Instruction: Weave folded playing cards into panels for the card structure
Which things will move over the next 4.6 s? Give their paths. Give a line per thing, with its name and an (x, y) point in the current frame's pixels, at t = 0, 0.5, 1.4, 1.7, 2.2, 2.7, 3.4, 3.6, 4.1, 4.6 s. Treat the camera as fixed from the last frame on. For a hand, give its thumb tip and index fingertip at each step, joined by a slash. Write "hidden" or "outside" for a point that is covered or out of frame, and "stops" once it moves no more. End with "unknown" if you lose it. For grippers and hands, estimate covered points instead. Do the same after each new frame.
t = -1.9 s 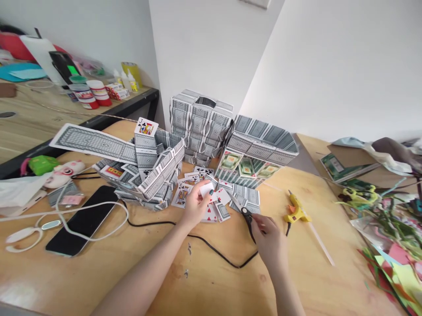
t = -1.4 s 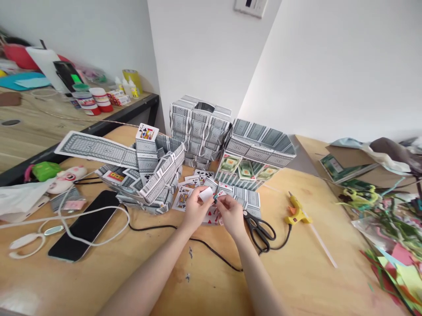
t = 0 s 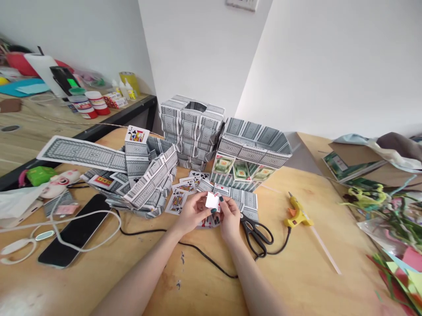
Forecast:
left hand: (213, 210)/(211, 193) (208, 206)/(205, 192) (206, 202)/(204, 199) (204, 198)/(206, 196) (204, 197)/(205, 199) (205, 199)/(207, 198) (204, 198)/(206, 199) (204, 198)/(206, 198) (206, 200)/(208, 199) (208, 199)/(209, 197)
right hand: (222, 200)/(220, 202) (214, 209)/(215, 194) (212, 207)/(211, 201) (213, 204)/(211, 200) (213, 203)/(211, 203) (213, 204)/(213, 205) (212, 204)/(213, 205) (211, 204)/(212, 205) (208, 208)/(210, 212) (211, 205)/(212, 211)

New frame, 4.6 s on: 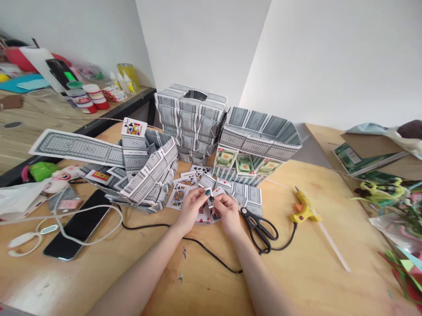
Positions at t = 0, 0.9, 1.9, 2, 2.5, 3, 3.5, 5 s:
left hand: (209, 194)/(211, 192) (208, 195)/(210, 198) (207, 196)/(206, 202) (207, 196)/(206, 202) (208, 196)/(205, 203) (207, 196)/(205, 203) (206, 195)/(204, 205) (211, 200)/(205, 209)

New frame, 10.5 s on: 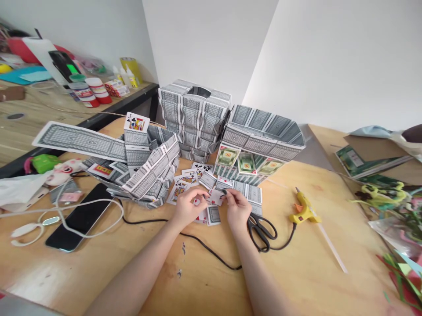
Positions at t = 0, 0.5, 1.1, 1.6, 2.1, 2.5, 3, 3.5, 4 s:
black scissors: (258, 226) (258, 226) (258, 226) (258, 226) (258, 226) (258, 226) (258, 226) (258, 226) (250, 220)
playing card piece with red pip: (216, 196) (214, 194) (212, 195) (213, 195) (210, 195) (207, 195) (210, 192) (211, 192) (208, 188)
left hand: (202, 200)/(208, 196) (205, 197)/(210, 193) (205, 195)/(208, 193) (206, 197)/(211, 195) (209, 197)/(213, 190) (206, 191)/(208, 194) stops
right hand: (228, 194)/(225, 192) (225, 195)/(221, 194) (222, 196)/(219, 195) (222, 195)/(220, 195) (219, 194)/(216, 193) (208, 204)/(208, 196) (217, 199)/(212, 197) (224, 195)/(223, 196) (260, 235)/(259, 224)

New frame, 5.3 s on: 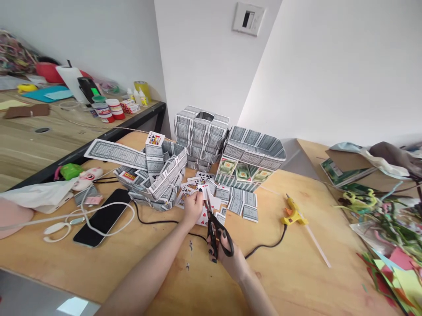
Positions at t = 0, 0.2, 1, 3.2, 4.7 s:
right hand: (220, 235)/(212, 231) (220, 233)/(213, 230) (220, 235)/(213, 232) (214, 238)/(210, 232) (212, 241)/(209, 222)

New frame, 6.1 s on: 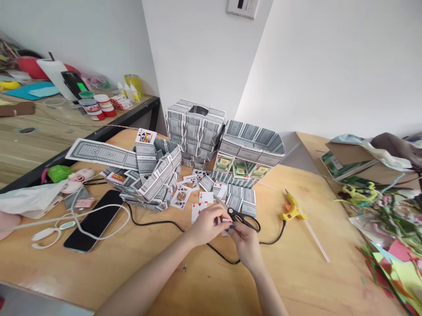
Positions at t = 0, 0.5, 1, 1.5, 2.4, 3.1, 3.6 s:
playing card piece with red pip: (224, 219) (212, 216) (203, 202) (204, 204) (201, 202) stops
small cut playing card strip: hidden (223, 206) (222, 195) (222, 191) (227, 211) (234, 206) (236, 207)
grey patterned card piece: (216, 222) (216, 222) (216, 222) (216, 222) (216, 222) (222, 236) (226, 237)
left hand: (231, 225)/(231, 224) (204, 211)/(205, 215) (195, 203)/(197, 203) (196, 207)/(197, 205) (196, 208)/(201, 201) (215, 227)/(218, 219) (229, 250)/(226, 224)
right hand: (229, 228)/(226, 234) (228, 215)/(225, 221) (223, 193)/(225, 192) (221, 193)/(224, 189) (235, 206)/(233, 206) (241, 209)/(239, 204) (244, 210)/(242, 206)

